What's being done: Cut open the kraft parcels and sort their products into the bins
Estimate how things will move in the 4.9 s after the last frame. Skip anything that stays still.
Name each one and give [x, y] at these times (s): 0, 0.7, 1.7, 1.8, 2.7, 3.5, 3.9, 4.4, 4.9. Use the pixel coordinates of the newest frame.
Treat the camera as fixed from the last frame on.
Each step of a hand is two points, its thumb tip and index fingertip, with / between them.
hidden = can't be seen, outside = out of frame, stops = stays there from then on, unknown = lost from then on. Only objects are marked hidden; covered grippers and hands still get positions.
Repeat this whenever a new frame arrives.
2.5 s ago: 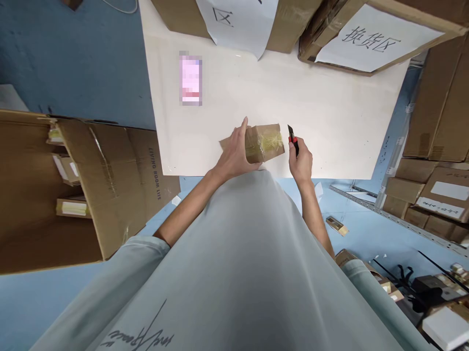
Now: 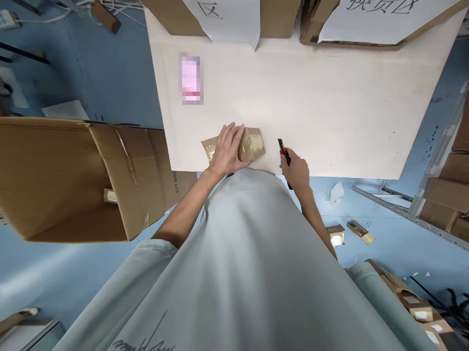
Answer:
small taped kraft parcel: [234, 147] [227, 152] [253, 142] [253, 142] [254, 140] [254, 141] [258, 140] [253, 139] [253, 140]
red and black utility knife: [285, 156] [282, 154] [275, 151] [272, 151] [259, 148] [301, 144] stops
left hand: [256, 161]/[248, 126] [255, 165]/[243, 128] [246, 161]/[229, 127] [244, 159]/[228, 128] [240, 143]/[239, 128] [235, 147]/[239, 130] [260, 142]/[260, 125] [274, 136]/[274, 124] [273, 138]/[274, 122]
right hand: [281, 154]/[279, 154] [278, 150]/[276, 149] [271, 151]/[273, 144] [267, 152]/[269, 146] [258, 152]/[259, 145] [296, 147]/[302, 139] [283, 139]/[284, 141] [273, 140]/[277, 143] [273, 141]/[275, 142]

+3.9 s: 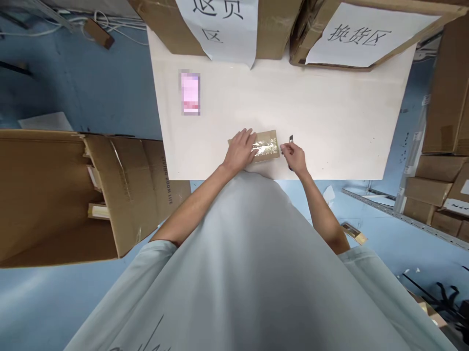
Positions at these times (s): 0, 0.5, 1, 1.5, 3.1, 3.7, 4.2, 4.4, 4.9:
small taped kraft parcel: [256, 147] [252, 146] [252, 147] [252, 147] [254, 146] [257, 147] [268, 145] [271, 144] [273, 142]
red and black utility knife: [291, 148] [291, 148] [291, 148] [291, 148] [291, 148] [291, 148] [297, 158] [299, 162] [300, 160]
left hand: [259, 148]/[258, 134] [271, 143]/[270, 132] [271, 145]/[271, 130] [265, 127]/[268, 114] [238, 171]/[240, 154] [249, 168]/[252, 144] [269, 162]/[276, 135] [276, 159]/[282, 134] [283, 158]/[287, 132]
right hand: [280, 145]/[280, 148] [271, 147]/[274, 150] [270, 147]/[272, 149] [272, 152]/[268, 141] [274, 153]/[273, 148] [292, 149]/[296, 146] [297, 156]/[294, 152] [302, 162]/[295, 155] [301, 164]/[297, 152]

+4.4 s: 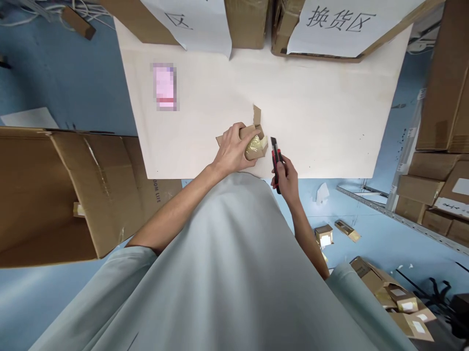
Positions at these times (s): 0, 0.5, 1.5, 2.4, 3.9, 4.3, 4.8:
small taped kraft parcel: [248, 142] [254, 141] [262, 138] [222, 141] [198, 152] [204, 150] [208, 147]
red and black utility knife: [277, 162] [276, 160] [278, 154] [292, 140] [290, 150] stops
white foam wrapping sheet: [223, 142] [223, 142] [223, 142] [223, 142] [223, 142] [223, 142] [213, 148]
left hand: [254, 159]/[259, 131] [263, 157]/[266, 130] [270, 156]/[273, 131] [209, 165]/[200, 135] [195, 172]/[194, 158] [196, 167]/[193, 149] [211, 150]/[217, 144]
right hand: [279, 162]/[275, 155] [278, 165]/[276, 151] [271, 161]/[277, 143] [282, 148]/[286, 139] [246, 154]/[246, 142] [236, 166]/[235, 145] [234, 161]/[233, 157]

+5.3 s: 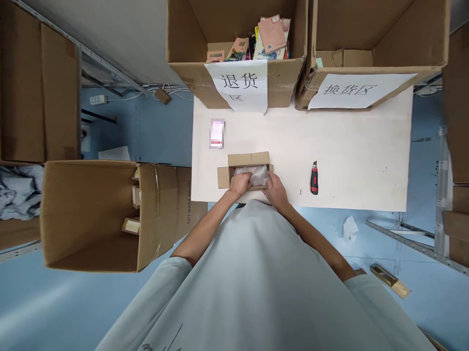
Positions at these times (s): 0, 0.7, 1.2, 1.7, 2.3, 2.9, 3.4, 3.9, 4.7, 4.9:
white foam wrapping sheet: [254, 175] [257, 169] [284, 153] [281, 137] [310, 134] [302, 140] [305, 139] [265, 161] [246, 164] [246, 164]
peach booklet with rainbow picture: hidden hidden [269, 169] [260, 154] [262, 174] [267, 168] [257, 149] [240, 139] [255, 142] [251, 146]
left hand: [249, 182]/[251, 178] [248, 182]/[252, 180] [273, 175]/[281, 163] [275, 155]/[269, 156] [258, 177]/[257, 176] [257, 170]/[262, 168] [247, 149]/[250, 151] [225, 146]/[224, 150] [229, 146]/[227, 144] [228, 140]/[223, 136]
right hand: [263, 188]/[262, 182] [259, 188]/[265, 169] [281, 166]/[280, 164] [274, 169]/[276, 146] [331, 125]/[331, 124] [312, 141]/[313, 139] [314, 145]/[315, 147] [271, 166]/[272, 165] [280, 148]/[286, 136] [279, 153]/[278, 154]

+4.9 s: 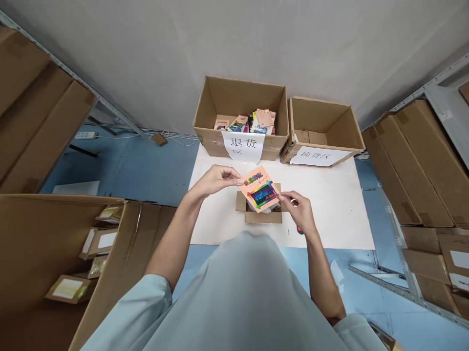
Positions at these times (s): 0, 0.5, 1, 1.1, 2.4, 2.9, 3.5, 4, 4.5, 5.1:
peach booklet with rainbow picture: [259, 189] [267, 181] [265, 186] [265, 186] [268, 187] [267, 189] [264, 193] [263, 191] [259, 195] [262, 105]
left hand: [247, 185]/[240, 182] [260, 178]/[251, 180] [261, 191]/[256, 191] [261, 192]/[256, 192] [255, 191]/[255, 187] [247, 188]/[250, 189] [247, 190]/[251, 190] [252, 186]/[250, 192] [246, 188]/[249, 201] [244, 125]/[234, 107]
right hand: [280, 195]/[277, 195] [267, 198]/[264, 194] [274, 192]/[272, 192] [273, 191]/[271, 191] [282, 184]/[279, 183] [278, 191]/[278, 191] [280, 193]/[280, 192] [276, 191]/[274, 195] [278, 191]/[268, 199] [279, 130]/[279, 120]

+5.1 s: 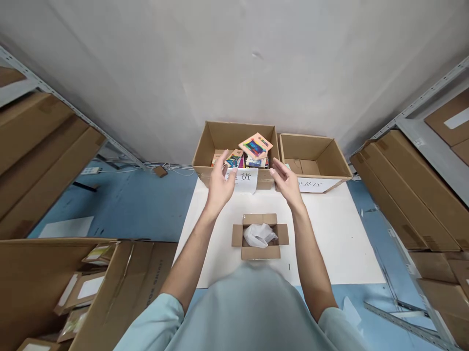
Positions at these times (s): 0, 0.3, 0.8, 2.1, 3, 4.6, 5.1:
small taped kraft parcel: [260, 237] [260, 237] [262, 240] [373, 343] outside hidden hidden
white foam wrapping sheet: [259, 235] [259, 235] [259, 235] outside hidden hidden hidden
kraft parcel with white label: [88, 289] [88, 289] [88, 289] [88, 289] [88, 289] [88, 289] [102, 291]
left hand: [239, 169]/[230, 154] [228, 210]/[223, 205] [236, 225]/[241, 230] [360, 311]/[355, 307] [193, 337]/[201, 326] [74, 314]/[78, 313] unknown
right hand: [270, 172]/[271, 161] [287, 207]/[289, 207] [288, 230]/[281, 236] outside [240, 306]/[243, 295] [86, 291]/[90, 289] [76, 289]/[90, 282]

